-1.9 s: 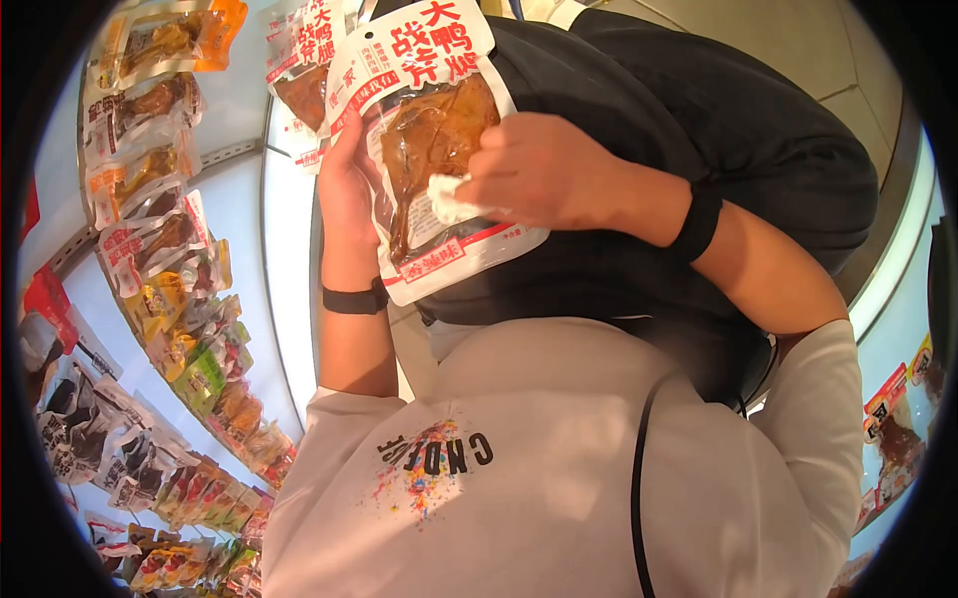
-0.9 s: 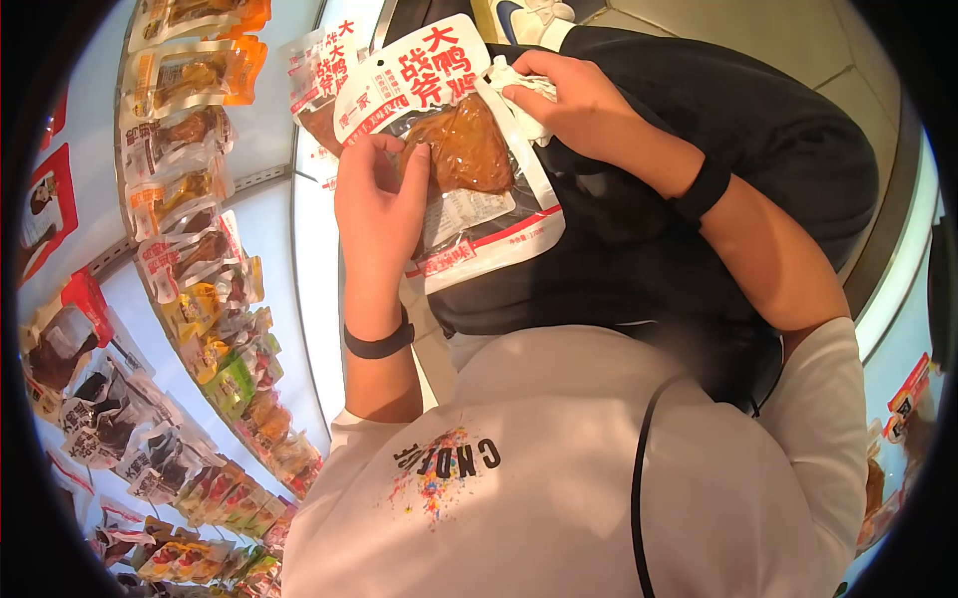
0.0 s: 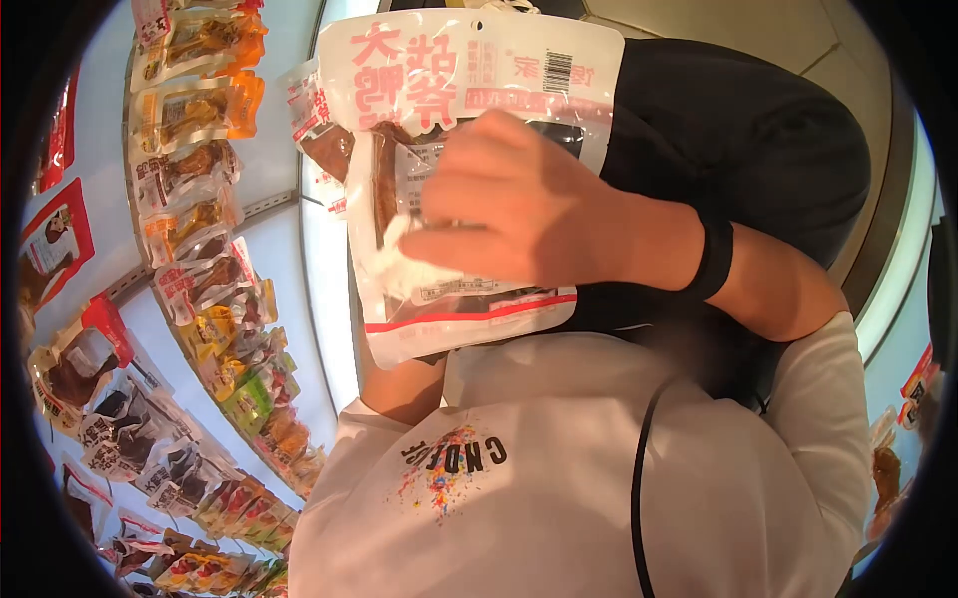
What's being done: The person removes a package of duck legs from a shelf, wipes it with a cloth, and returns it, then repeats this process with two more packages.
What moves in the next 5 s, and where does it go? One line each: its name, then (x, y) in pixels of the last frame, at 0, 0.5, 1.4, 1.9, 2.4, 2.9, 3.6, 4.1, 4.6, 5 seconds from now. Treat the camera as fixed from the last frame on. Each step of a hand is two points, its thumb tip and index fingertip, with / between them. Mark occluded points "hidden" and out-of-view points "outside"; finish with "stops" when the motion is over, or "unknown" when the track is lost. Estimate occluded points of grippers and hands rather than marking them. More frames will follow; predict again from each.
white and red duck leg package: (457, 164) (434, 184) (412, 213) (376, 215) (397, 212) (149, 402) hidden hidden hidden hidden
crumpled white cloth: (407, 257) (453, 124) (436, 191) (437, 233) (457, 225) (495, 166) (570, 80) stops
left hand: (364, 194)/(440, 148) (359, 188)/(437, 138) (354, 178)/(430, 131) (357, 143)/(432, 103) (354, 170)/(436, 138) (110, 453)/(99, 406) unknown
right hand: (471, 241)/(432, 234) (484, 151)/(488, 142) (496, 198)/(451, 175) (485, 235)/(472, 229) (485, 238)/(448, 228) (480, 160)/(480, 136) (561, 61)/(568, 57) (554, 65)/(566, 58) stops

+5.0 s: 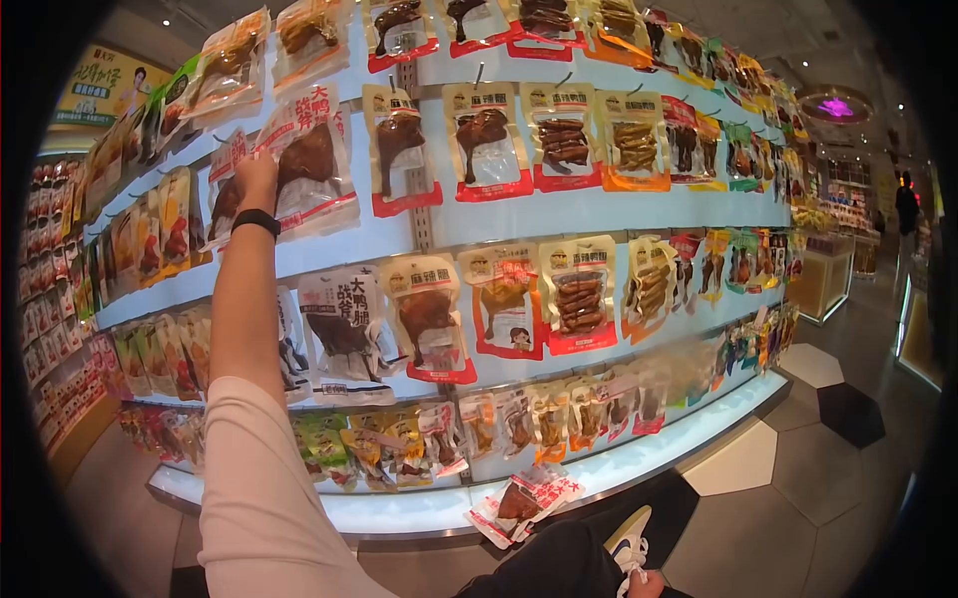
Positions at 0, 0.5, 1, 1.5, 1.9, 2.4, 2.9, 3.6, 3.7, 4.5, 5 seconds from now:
white and red duck leg package: (307, 158) (307, 157) (309, 167) (316, 165) (320, 166) (349, 210) (349, 210) hidden hidden hidden hidden
white and red duck leg package: (518, 507) (518, 507) (518, 507) (518, 507) (518, 507) (518, 507) (520, 501) (513, 506) (517, 504) (643, 560) (678, 532)
crumpled white cloth: (633, 580) (632, 580) (631, 581) (630, 581) (629, 580) (637, 571) (626, 575) (631, 568) (633, 569) (668, 539) (692, 515)
left hand: (264, 146)/(259, 158) (265, 146)/(259, 155) (268, 148)/(263, 159) (327, 148)/(301, 122) (340, 161)/(320, 137) (508, 560)/(509, 557) (524, 506)/(496, 490) (493, 496)/(487, 497) (497, 492)/(490, 496) (629, 537)/(647, 529) (661, 493)/(694, 504)
right hand: (635, 574)/(640, 575) (634, 573)/(639, 574) (634, 574)/(638, 576) (633, 575)/(635, 578) (633, 575)/(636, 575) (645, 566)/(640, 576) (622, 565)/(616, 576) (623, 579)/(626, 567) (628, 577)/(630, 566) (676, 550)/(698, 534) (674, 542)/(688, 518)

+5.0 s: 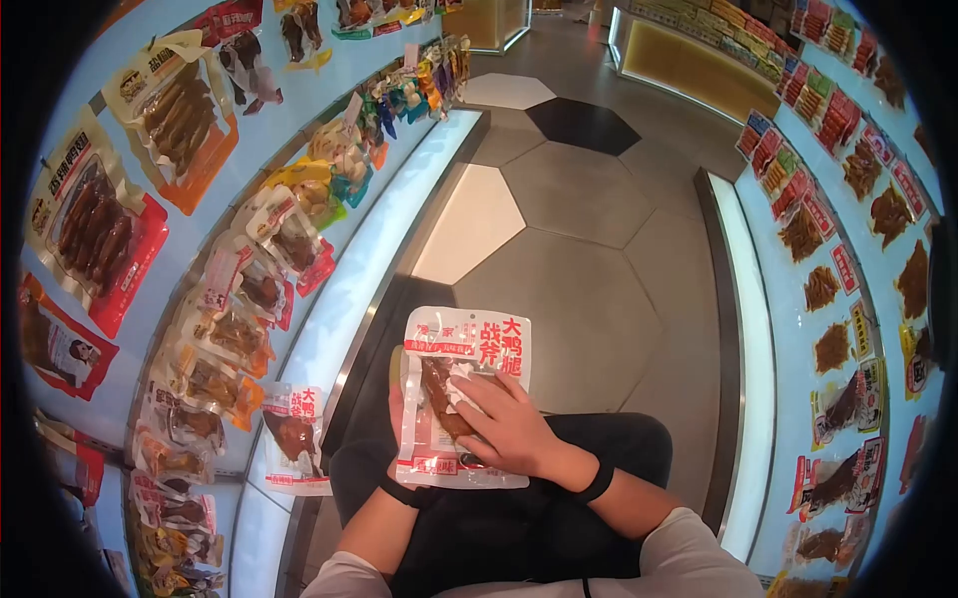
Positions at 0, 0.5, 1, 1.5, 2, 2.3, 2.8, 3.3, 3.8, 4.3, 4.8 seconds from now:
white and red duck leg package: (461, 398) (450, 388) (459, 392) (464, 395) (459, 392) (466, 393) (478, 396) (479, 405) (472, 400) stops
crumpled white cloth: (460, 383) (467, 369) (448, 391) (459, 383) (437, 390) (423, 418) (435, 427) (499, 379) (469, 416) (463, 387) (474, 376)
left hand: (390, 376)/(448, 352) (413, 374)/(445, 353) (411, 379)/(458, 363) (419, 382)/(465, 370) (406, 382)/(455, 364) (415, 381)/(462, 363) (437, 388)/(474, 378) (451, 396)/(479, 382) (456, 395)/(475, 385) (456, 398)/(472, 384) (441, 391)/(467, 375)
right hand: (468, 431)/(457, 395) (476, 411)/(459, 389) (469, 423)/(451, 405) (473, 414)/(459, 395) (464, 425)/(447, 406) (451, 444)/(440, 418) (448, 444)/(445, 429) (503, 390)/(502, 368) (481, 412)/(474, 405) (480, 408)/(477, 386) (481, 395)/(477, 382)

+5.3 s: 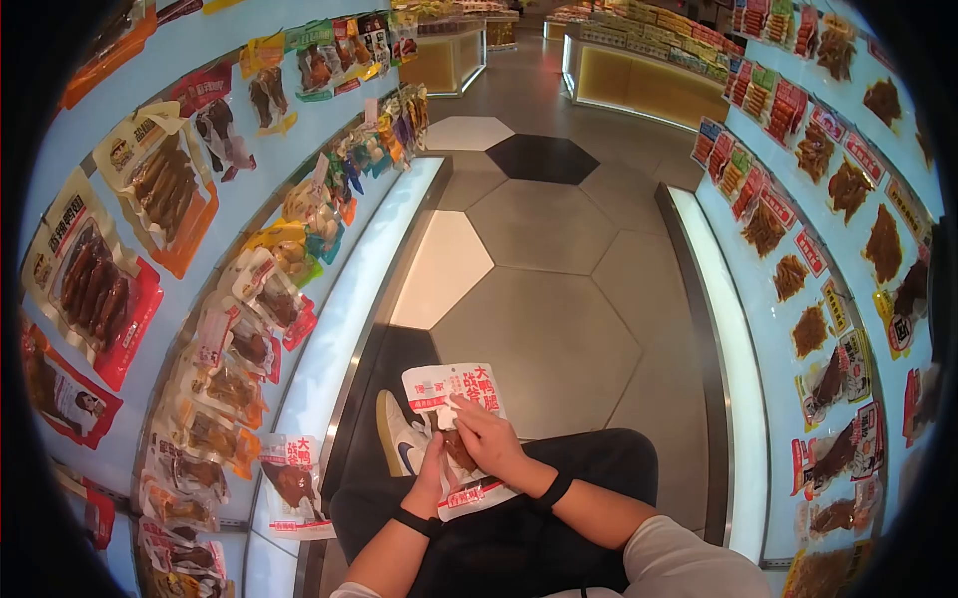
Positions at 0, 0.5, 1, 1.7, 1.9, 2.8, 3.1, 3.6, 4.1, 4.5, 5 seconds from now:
white and red duck leg package: (458, 437) (445, 428) (416, 424) (452, 419) (467, 411) (473, 430) (478, 489) (445, 530) hidden hidden hidden
crumpled white cloth: (448, 414) (424, 449) (449, 428) (483, 390) (514, 371) hidden hidden hidden (450, 507) (452, 509) (455, 492)
left hand: (438, 429)/(460, 420) (404, 428)/(433, 410) (373, 418)/(395, 391) (406, 417)/(423, 395) (404, 414)/(423, 396) (403, 441)/(413, 444) (447, 488)/(405, 462) (411, 539)/(394, 511) unknown
right hand: (460, 424)/(454, 411) (439, 458)/(434, 452) (458, 438)/(454, 433) (490, 402)/(486, 391) (510, 384)/(505, 374) (435, 472)/(422, 469) (428, 510)/(413, 507) (448, 533)/(432, 530) (452, 499)/(432, 495) (459, 500)/(441, 503) (462, 482)/(446, 483)

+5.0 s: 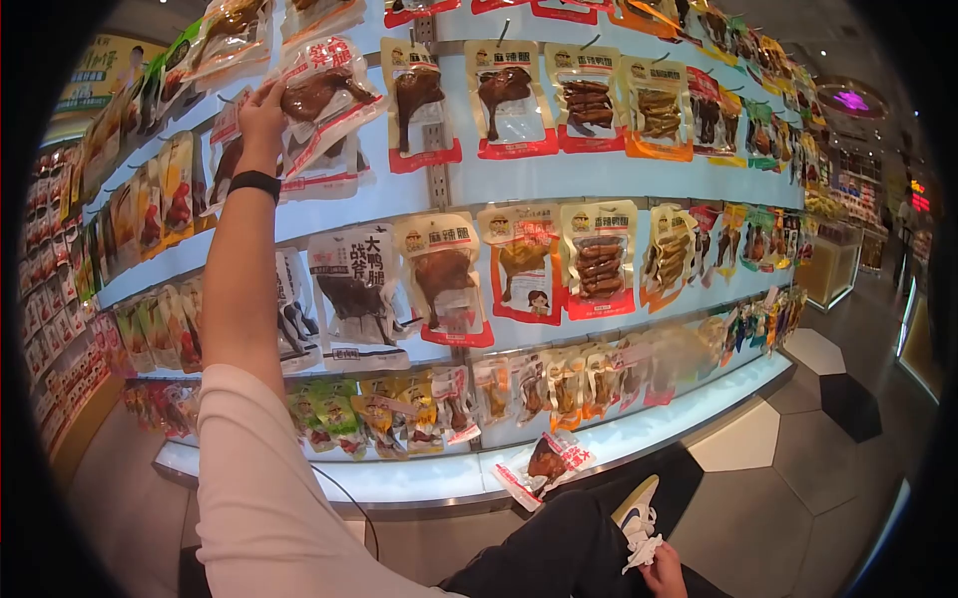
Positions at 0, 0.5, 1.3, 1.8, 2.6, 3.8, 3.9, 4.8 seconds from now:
white and red duck leg package: (325, 105) (322, 109) (322, 127) (331, 125) hidden (319, 137) (319, 137) hidden
white and red duck leg package: (543, 468) (543, 468) (543, 468) (543, 468) (543, 468) (525, 472) (517, 481) (595, 447)
crumpled white cloth: (644, 549) (644, 552) (644, 551) (645, 551) (646, 547) (650, 552) (654, 554) (708, 531)
left hand: (282, 82)/(280, 81) (286, 88)/(285, 84) (318, 104)/(277, 103) (310, 113)/(272, 116) (541, 468)/(524, 448) (520, 464)/(521, 464) (512, 473)/(512, 473) (576, 439)/(580, 437)
right hand: (654, 547)/(646, 540) (656, 545)/(647, 539) (653, 547)/(650, 539) (653, 544)/(648, 537) (654, 543)/(651, 535) (664, 545)/(660, 545) (675, 543)/(668, 544) (717, 529)/(721, 521)

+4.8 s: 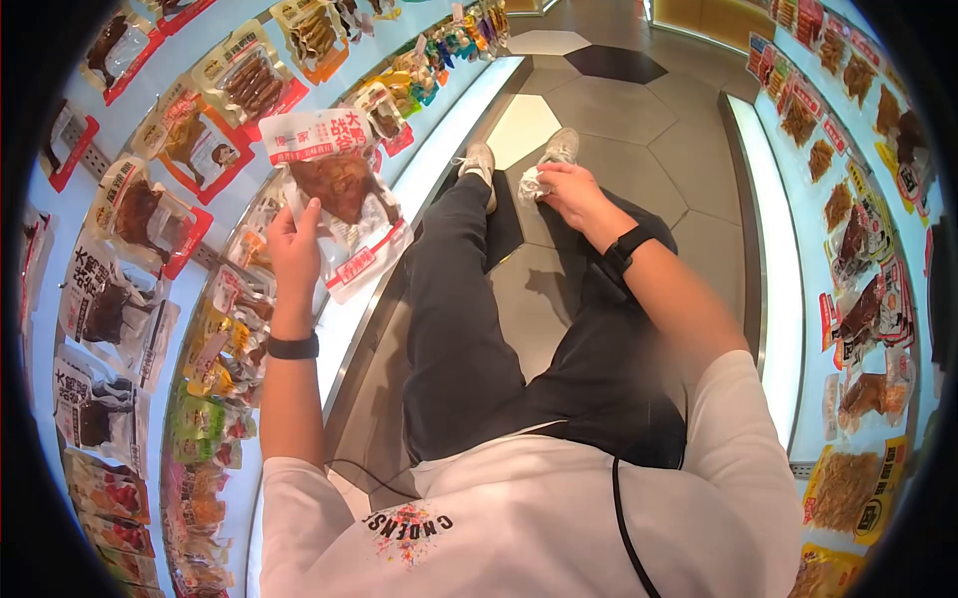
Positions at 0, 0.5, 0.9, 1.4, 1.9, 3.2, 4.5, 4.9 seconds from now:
white and red duck leg package: (338, 194) (506, 103) (545, 98) (575, 118) (572, 119) (582, 131) (587, 148) (584, 139)
crumpled white cloth: (533, 184) (596, 183) (589, 154) (591, 114) (614, 121) (607, 123) (625, 129) (606, 130)
left hand: (314, 203)/(320, 200) (487, 80)/(490, 89) (534, 87)/(538, 90) (567, 103)/(575, 105) (550, 100)/(559, 101) (553, 94)/(578, 106) (566, 103)/(582, 128) (557, 99)/(574, 117)
right hand: (537, 175)/(535, 169) (608, 175)/(602, 171) (601, 151)/(600, 146) (594, 127)/(593, 115) (613, 131)/(616, 121) (601, 130)/(607, 119) (618, 134)/(623, 125) (601, 139)/(604, 126)

